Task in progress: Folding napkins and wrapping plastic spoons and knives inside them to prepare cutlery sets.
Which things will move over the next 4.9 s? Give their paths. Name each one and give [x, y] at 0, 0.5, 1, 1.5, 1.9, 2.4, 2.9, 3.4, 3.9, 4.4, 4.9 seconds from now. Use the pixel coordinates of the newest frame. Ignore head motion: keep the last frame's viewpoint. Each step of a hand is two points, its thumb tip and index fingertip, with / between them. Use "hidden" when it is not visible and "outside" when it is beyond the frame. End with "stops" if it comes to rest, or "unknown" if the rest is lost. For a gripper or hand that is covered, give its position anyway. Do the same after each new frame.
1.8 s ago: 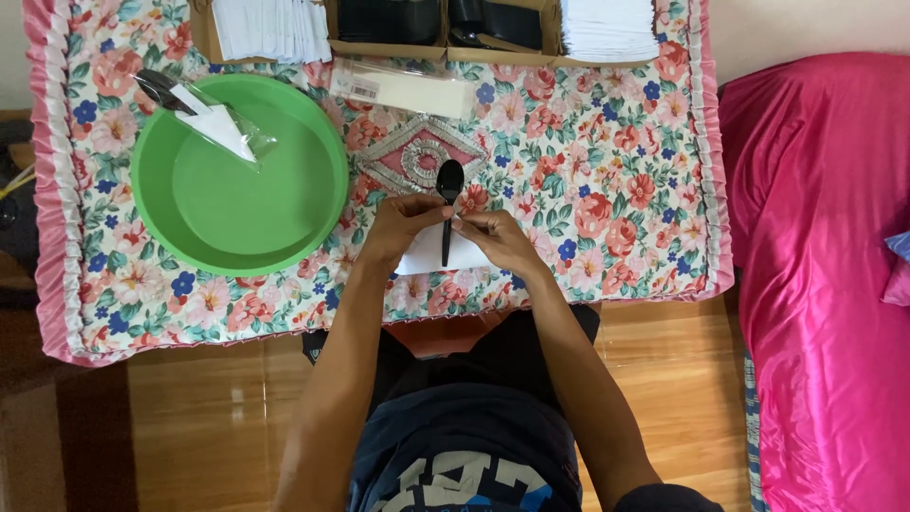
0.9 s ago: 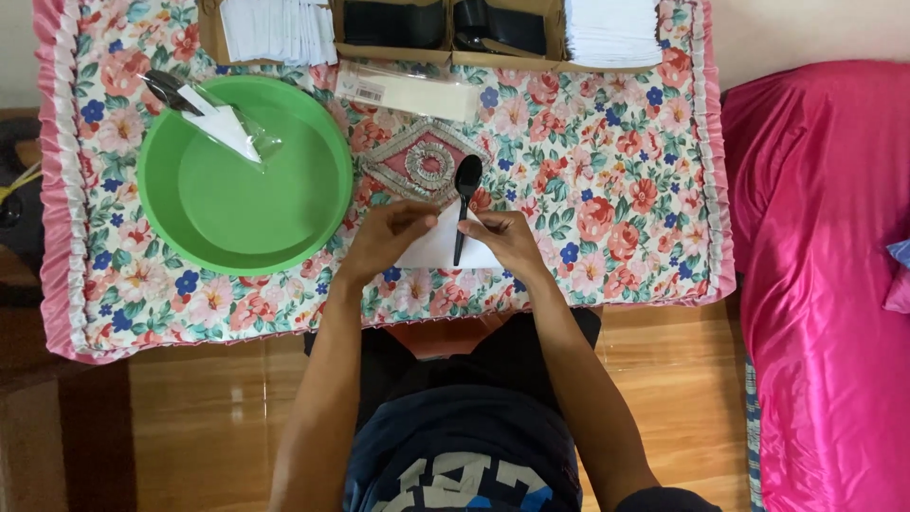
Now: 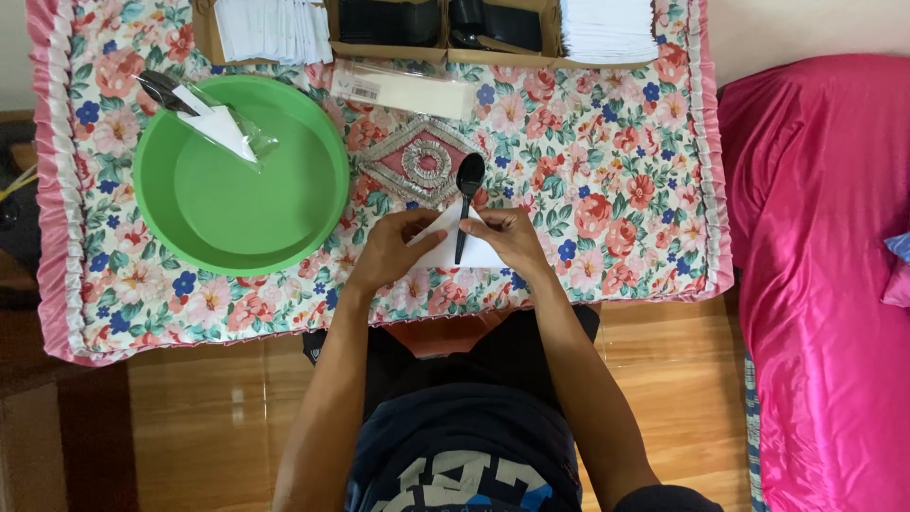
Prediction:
black plastic spoon and fork: [466, 193] [472, 182] [452, 197] [452, 192] [453, 185] [452, 185] [446, 180] [439, 172] [411, 157] [391, 152] [412, 149]
white paper napkin: [452, 243] [467, 240] [435, 251] [432, 247] [459, 247] [461, 248] [462, 240] [456, 234] [443, 208] [443, 192] [450, 200]
left hand: [444, 232]/[444, 216] [418, 215]/[442, 213] [426, 211]/[441, 210] [419, 224]/[428, 215] [443, 229]/[440, 211] [447, 233]/[448, 239] [447, 231]/[445, 232] [450, 221]/[446, 224] [424, 206]/[428, 209] [419, 197]/[425, 201] [430, 200]/[434, 204]
right hand: [460, 220]/[461, 222] [461, 209]/[461, 217] [448, 230]/[450, 235] [449, 227]/[452, 232] [450, 217]/[447, 217] [453, 218]/[451, 219] [459, 205]/[454, 217] [454, 222]/[454, 212] [471, 211]/[465, 201] [442, 217]/[441, 215] [448, 207]/[448, 211]

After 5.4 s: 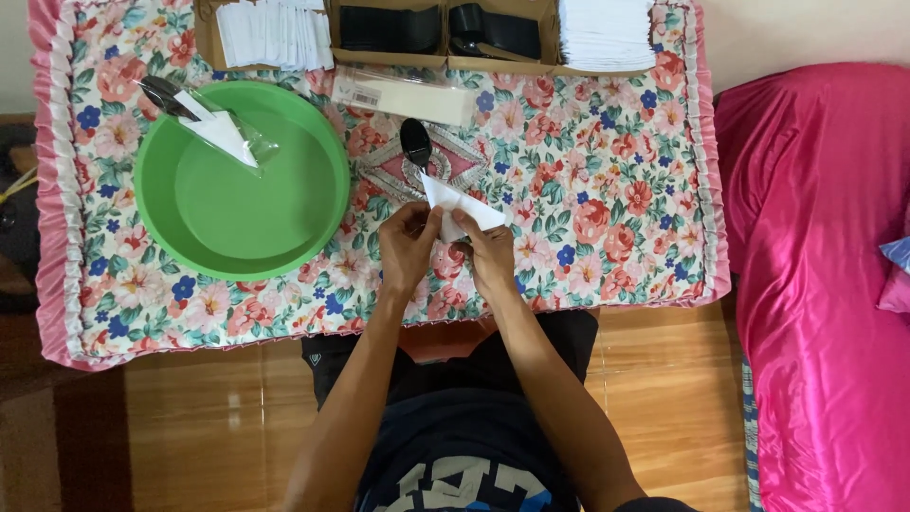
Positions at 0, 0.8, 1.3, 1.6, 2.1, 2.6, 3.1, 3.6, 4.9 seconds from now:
black plastic spoon and fork: [421, 159] [421, 158] [415, 160] [414, 161] [400, 158] [401, 155] [406, 160] [397, 158] [412, 153]
white paper napkin: [458, 209] [458, 209] [453, 207] [449, 206] [448, 199] [450, 197] [448, 196] [432, 192] [442, 198]
right hand: [453, 211]/[453, 213] [454, 208]/[458, 212] [456, 221]/[465, 211] [461, 226]/[466, 223] [452, 219]/[465, 208] [442, 225]/[442, 232] [447, 224]/[455, 226] [440, 228]/[445, 218] [450, 230]/[451, 222]

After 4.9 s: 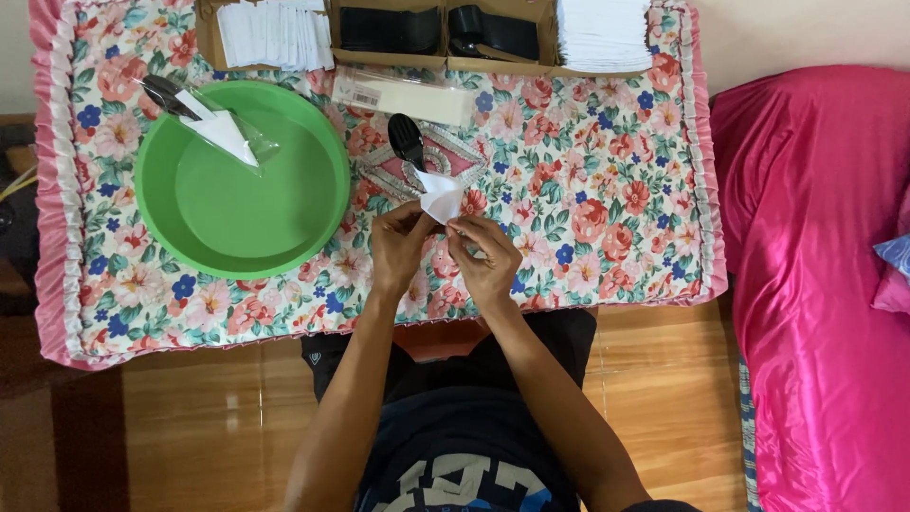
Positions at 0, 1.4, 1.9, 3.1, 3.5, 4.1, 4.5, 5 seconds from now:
black plastic spoon and fork: [412, 152] [456, 145] [474, 160] [480, 161] [478, 160] stops
white paper napkin: [442, 196] [454, 195] [464, 209] [459, 212] [459, 211] stops
left hand: [442, 205]/[446, 206] [459, 213]/[446, 209] [465, 226]/[456, 208] [451, 213]/[450, 220] [451, 213]/[435, 199] [458, 216]/[450, 208] stops
right hand: [450, 228]/[451, 220] [478, 211]/[471, 202] [476, 172]/[471, 171] [458, 182]/[465, 190] [458, 185]/[465, 191] [458, 184]/[464, 187] stops

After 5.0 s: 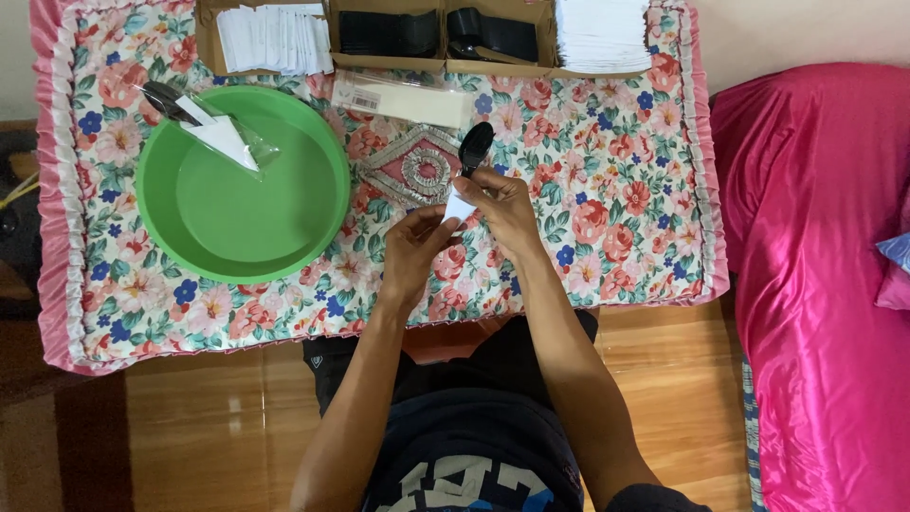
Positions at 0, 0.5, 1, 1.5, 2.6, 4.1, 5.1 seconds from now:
black plastic spoon and fork: [471, 161] [476, 156] [484, 149] [493, 148] [447, 172] [413, 170] [406, 165]
white paper napkin: [459, 206] [460, 208] [460, 200] [466, 199] [448, 228] [429, 218] [427, 215]
left hand: [457, 222]/[451, 209] [443, 221]/[445, 201] [449, 230]/[443, 225] [439, 227]/[449, 226] [450, 226]/[443, 223] [426, 213]/[424, 219] [423, 209]/[420, 214]
right hand: [455, 184]/[458, 188] [459, 178]/[458, 175] [469, 172]/[469, 167] [477, 165]/[476, 169] [439, 197]/[442, 202] [431, 227]/[433, 207] [426, 240]/[428, 242]

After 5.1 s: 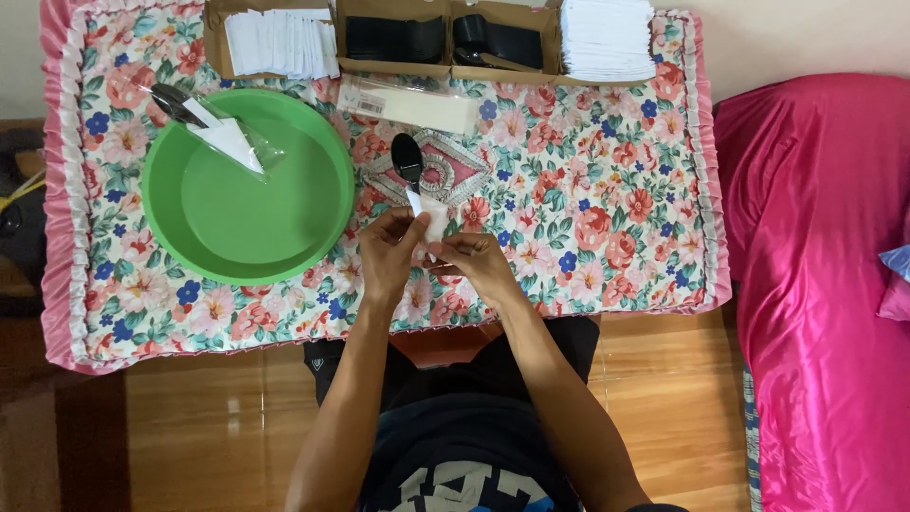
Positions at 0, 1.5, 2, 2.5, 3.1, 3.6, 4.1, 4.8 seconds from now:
black plastic spoon and fork: [411, 171] [365, 187] [319, 180] [317, 178] [378, 179] [409, 182] [428, 190] [445, 196]
white paper napkin: [431, 220] [388, 230] [347, 221] [347, 221] [399, 227] [428, 233] [440, 245] [450, 256]
white paper-wrapped toothpick: hidden hidden hidden [319, 69] [448, 158] [477, 196] [487, 208] [468, 205]
left hand: [427, 215]/[424, 220] [388, 229]/[382, 230] [345, 221]/[343, 224] [343, 218]/[342, 221] [395, 226]/[391, 228] [425, 227]/[423, 231] [438, 237]/[435, 240] [453, 247]/[445, 247]
right hand: [429, 246]/[432, 248] [391, 146]/[399, 141] [329, 82]/[342, 88] [334, 74]/[339, 74] [481, 186]/[480, 181] [504, 192]/[503, 174] [501, 179]/[493, 164] [486, 180]/[480, 164]

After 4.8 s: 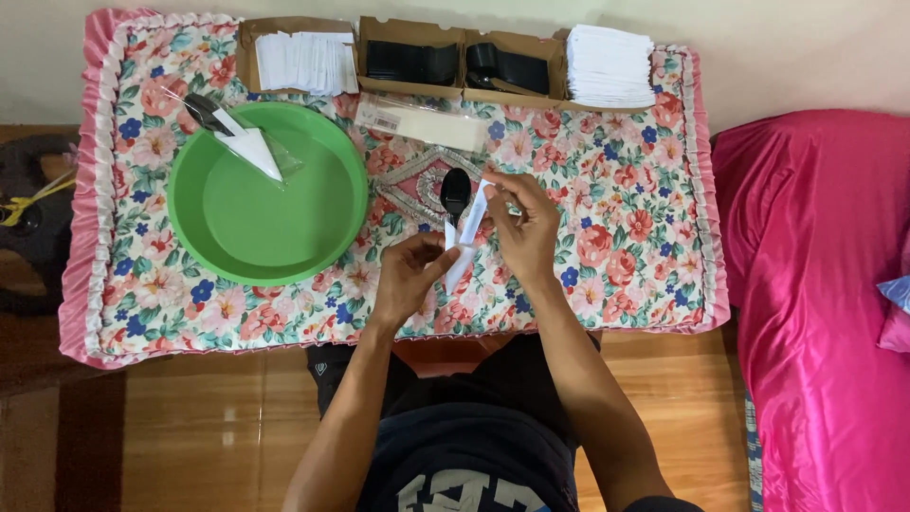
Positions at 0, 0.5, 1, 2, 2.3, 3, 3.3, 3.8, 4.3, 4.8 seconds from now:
black plastic spoon and fork: [454, 205] [455, 202] [455, 201] [429, 203] [428, 200] [431, 199] [440, 183] [463, 185] [447, 182] [455, 184]
white paper napkin: [456, 262] [457, 259] [458, 259] [438, 258] [437, 255] [441, 253] [452, 248] [467, 253] [454, 248] [455, 245]
white paper-wrapped toothpick: [475, 213] [468, 217] [468, 217] [444, 218] [443, 217] [445, 214] [457, 204] [478, 209] [463, 207] [470, 205]
clear plastic sleeve: hidden hidden hidden hidden hidden [557, 154] [529, 192] [492, 211] [485, 202] [485, 198]
left hand: [460, 253]/[452, 253] [459, 249]/[451, 252] [459, 249]/[451, 249] [436, 250]/[432, 251] [434, 247]/[431, 252] [439, 243]/[435, 248] [449, 239]/[444, 240] [467, 244]/[463, 242] [451, 244]/[445, 243] [462, 239]/[451, 233]
right hand: [493, 190]/[488, 175] [474, 201]/[473, 191] [478, 203]/[478, 192] [507, 161]/[505, 157] [512, 141]/[535, 131] [563, 151]/[556, 152] [546, 173]/[538, 174] [476, 212]/[462, 216] [512, 171]/[493, 171] [463, 239]/[464, 209]

